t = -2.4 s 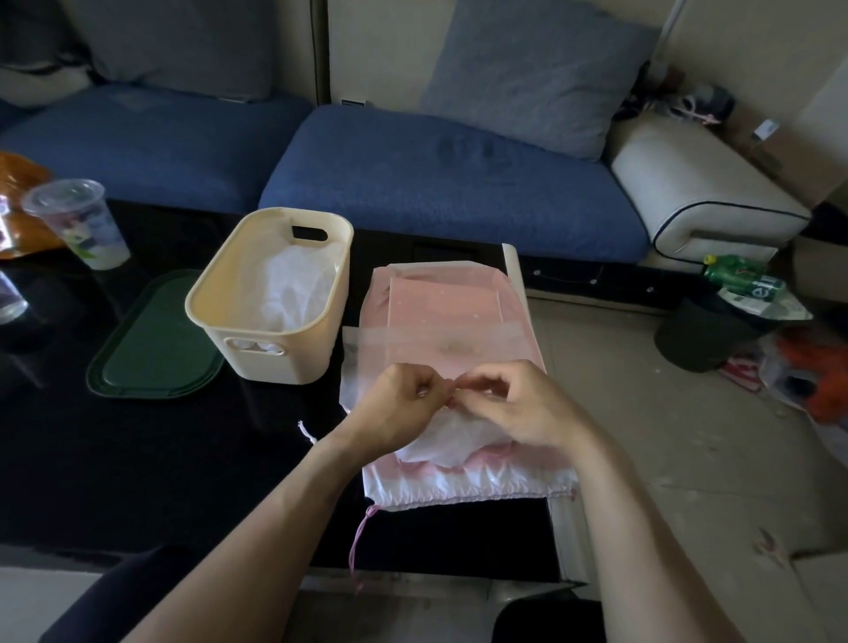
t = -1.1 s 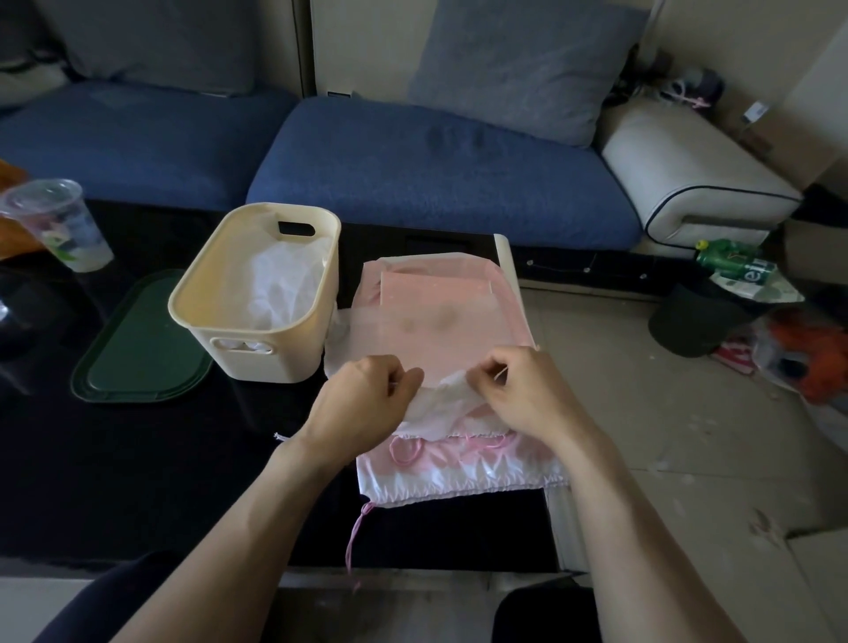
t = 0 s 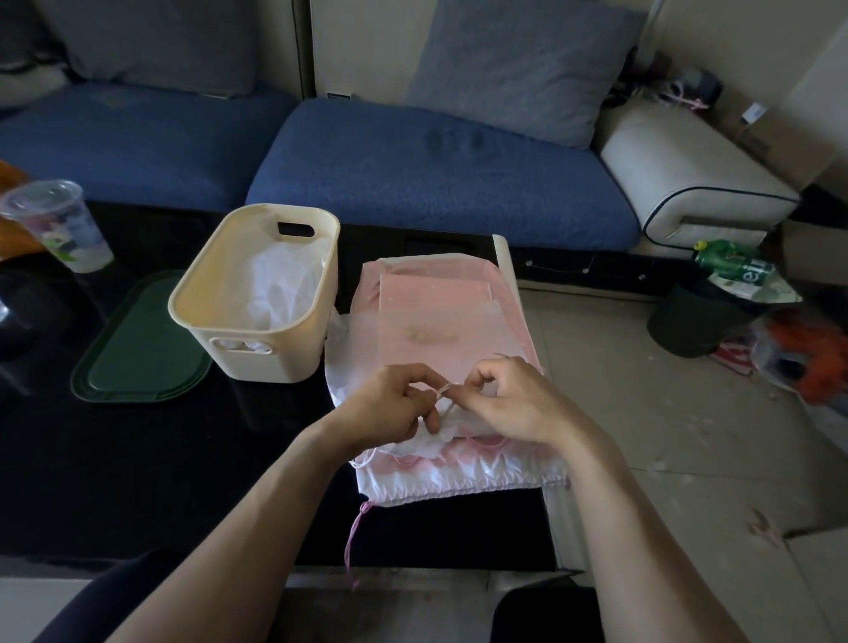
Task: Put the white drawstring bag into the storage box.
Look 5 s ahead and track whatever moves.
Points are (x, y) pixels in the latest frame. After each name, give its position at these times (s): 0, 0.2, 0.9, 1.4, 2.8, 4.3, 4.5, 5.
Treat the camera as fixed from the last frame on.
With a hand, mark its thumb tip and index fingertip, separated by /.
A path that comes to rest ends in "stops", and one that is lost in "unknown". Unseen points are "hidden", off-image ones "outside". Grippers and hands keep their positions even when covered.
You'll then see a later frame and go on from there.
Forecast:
white drawstring bag: (427, 366) (426, 365) (428, 397) (431, 396) (433, 379) (426, 395) (426, 394) (425, 385)
left hand: (431, 395)/(449, 395) (428, 416)/(444, 423) (441, 385)/(422, 405) (433, 384)/(419, 405) (416, 336)/(434, 346) (427, 369)/(431, 378) (426, 363)/(431, 376) (402, 343)/(410, 368)
right hand: (447, 384)/(466, 403) (443, 381)/(459, 401) (449, 406)/(449, 399) (426, 407)/(425, 385) (438, 378)/(443, 373) (438, 387)/(442, 396) (438, 379)/(441, 372) (434, 403)/(449, 410)

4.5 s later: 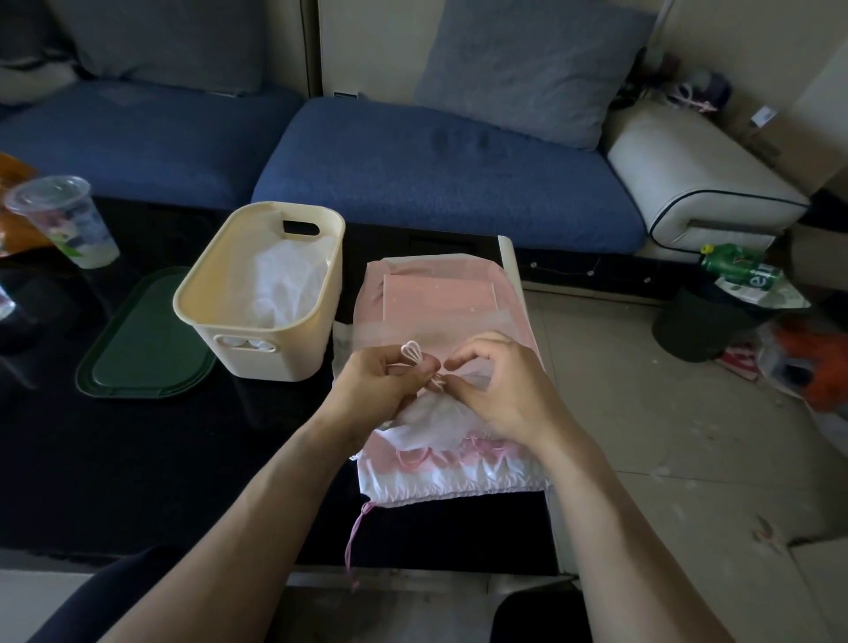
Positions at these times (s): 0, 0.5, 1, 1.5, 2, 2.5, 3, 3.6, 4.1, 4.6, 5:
white drawstring bag: (429, 395) (429, 386) (438, 392) (429, 411) (435, 395) (436, 431) (450, 416) (440, 405) (442, 349) (378, 391) (335, 216)
left hand: (429, 363)/(435, 377) (406, 343)/(413, 369) (391, 352)/(393, 376) (376, 336)/(400, 364) (371, 309)/(370, 329) (387, 298)/(385, 336) (411, 412)/(400, 390) (390, 352)/(359, 323) (414, 375)/(410, 356) (383, 346)/(367, 345) (288, 299)/(234, 213)
right hand: (441, 380)/(444, 373) (437, 404)/(452, 411) (460, 471)/(469, 470) (451, 406)/(448, 425) (517, 319)/(525, 353) (482, 336)/(506, 370) (488, 336)/(465, 328) (509, 416)/(510, 414) (524, 320)/(521, 319) (439, 331)/(441, 311) (386, 167)/(395, 163)

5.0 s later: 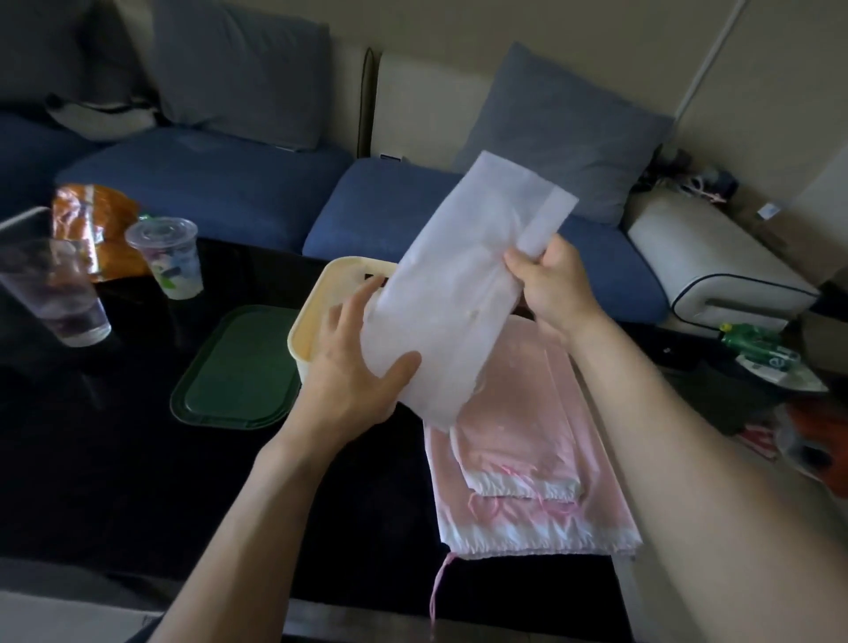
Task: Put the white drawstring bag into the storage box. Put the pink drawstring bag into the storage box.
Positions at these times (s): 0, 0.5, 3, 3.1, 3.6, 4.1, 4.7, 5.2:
white drawstring bag: (457, 285) (382, 277) (372, 346) (368, 343) (370, 346) (382, 301) stops
small pink drawstring bag: (511, 418) (511, 418) (511, 418) (511, 418) (511, 418) (511, 418) (511, 418) (530, 403)
left hand: (418, 354)/(382, 277) (387, 357)/(380, 307) (363, 377)/(364, 309) (362, 372)/(362, 320) (365, 358)/(357, 323) (380, 325)/(369, 284) (493, 472)/(476, 441) (484, 458)/(475, 445)
right hand: (502, 248)/(502, 243) (413, 258)/(415, 253) (372, 328)/(378, 318) (366, 314)/(376, 293) (387, 343)/(377, 319) (384, 329)/(389, 286) (527, 401)/(529, 395) (521, 510)/(523, 460)

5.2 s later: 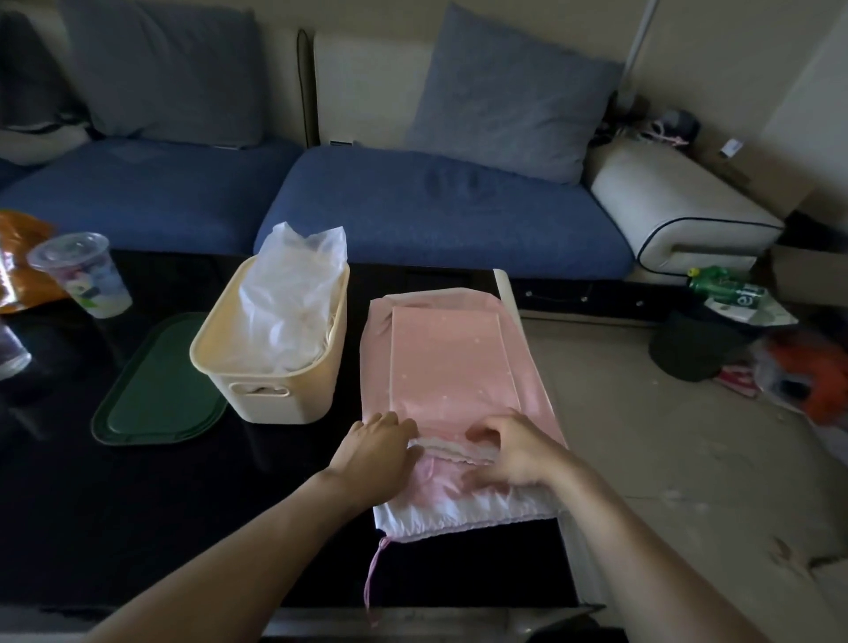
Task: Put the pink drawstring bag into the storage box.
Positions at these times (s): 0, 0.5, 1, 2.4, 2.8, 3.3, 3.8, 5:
small pink drawstring bag: (450, 378) (432, 358) (444, 357) (417, 383) (430, 393) (449, 421) stops
left hand: (421, 440)/(415, 427) (381, 401)/(390, 396) (393, 419)/(383, 430) (397, 397)/(400, 413) (412, 396)/(406, 428) (388, 409)/(380, 432) (387, 405)/(373, 439) (406, 440)/(387, 525)
right hand: (461, 486)/(468, 435) (466, 405)/(465, 391) (514, 399)/(520, 387) (535, 364)/(547, 372) (510, 396)/(508, 412) (561, 420)/(563, 432) (543, 411)/(550, 428) (467, 447)/(514, 479)

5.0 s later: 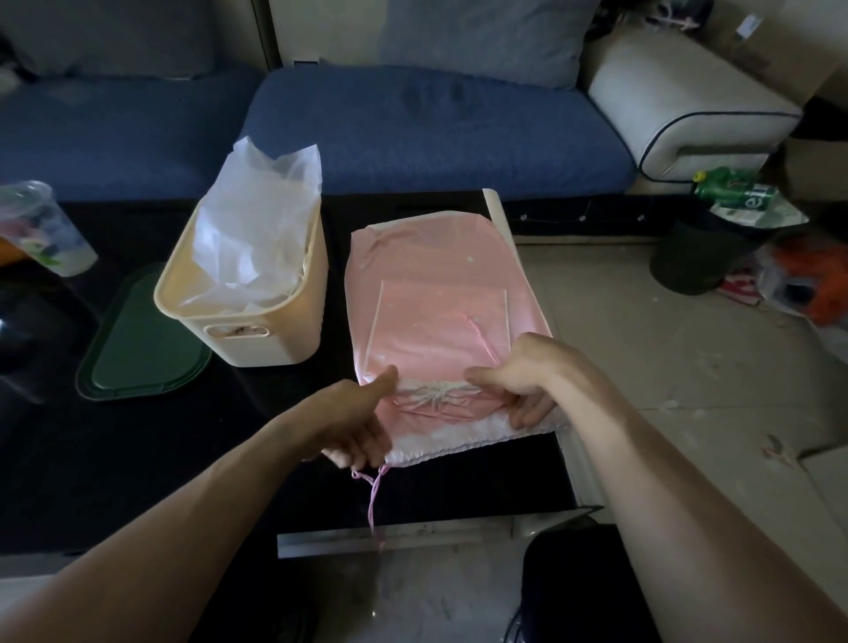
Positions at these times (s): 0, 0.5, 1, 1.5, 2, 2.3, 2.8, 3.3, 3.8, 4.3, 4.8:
small pink drawstring bag: (440, 346) (442, 344) (444, 340) (440, 352) (421, 352) (405, 349) (415, 357) (431, 354) (422, 361) (410, 365) (411, 367)
left hand: (397, 369)/(385, 452) (374, 379)/(373, 401) (379, 332)/(370, 347) (408, 400)/(412, 382) (424, 398)/(403, 393) (423, 405)/(413, 402) (398, 394)/(392, 393) (396, 394)/(415, 363) (410, 402)/(404, 401) (404, 392)/(402, 394) (423, 410)/(393, 437)
right hand: (461, 372)/(510, 399) (480, 407)/(498, 409) (473, 409)/(486, 392) (483, 352)/(485, 359) (445, 386)/(481, 394) (432, 372)/(443, 376) (427, 388)/(425, 381) (447, 393)/(427, 397) (426, 390)/(463, 400) (454, 397)/(456, 399) (409, 376)/(419, 391)

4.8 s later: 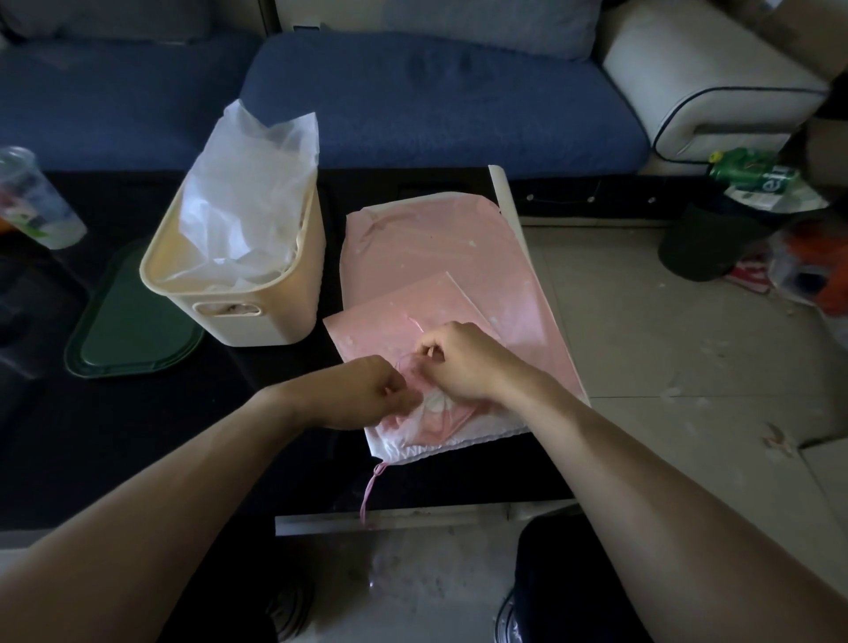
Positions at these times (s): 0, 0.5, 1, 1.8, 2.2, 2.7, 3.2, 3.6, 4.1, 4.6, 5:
small pink drawstring bag: (408, 350) (396, 368) (395, 365) (412, 344) (407, 352) (403, 353) (412, 359) (426, 348) (437, 343) (419, 342) (415, 340)
left hand: (420, 395)/(388, 421) (397, 325)/(381, 335) (421, 358)/(424, 361) (350, 311)/(347, 346) (415, 340)/(413, 338) (424, 354)/(429, 358) (463, 367)/(440, 376) (441, 347)/(410, 324) (422, 355)/(426, 367) (412, 349)/(405, 352) (406, 347)/(409, 352)
right hand: (407, 360)/(417, 375) (399, 378)/(437, 391) (407, 361)/(427, 388) (445, 304)/(437, 319) (422, 325)/(422, 346) (413, 329)/(423, 355) (419, 330)/(418, 348) (419, 329)/(429, 351) (429, 365)/(425, 315) (400, 370)/(423, 347) (426, 337)/(429, 359)

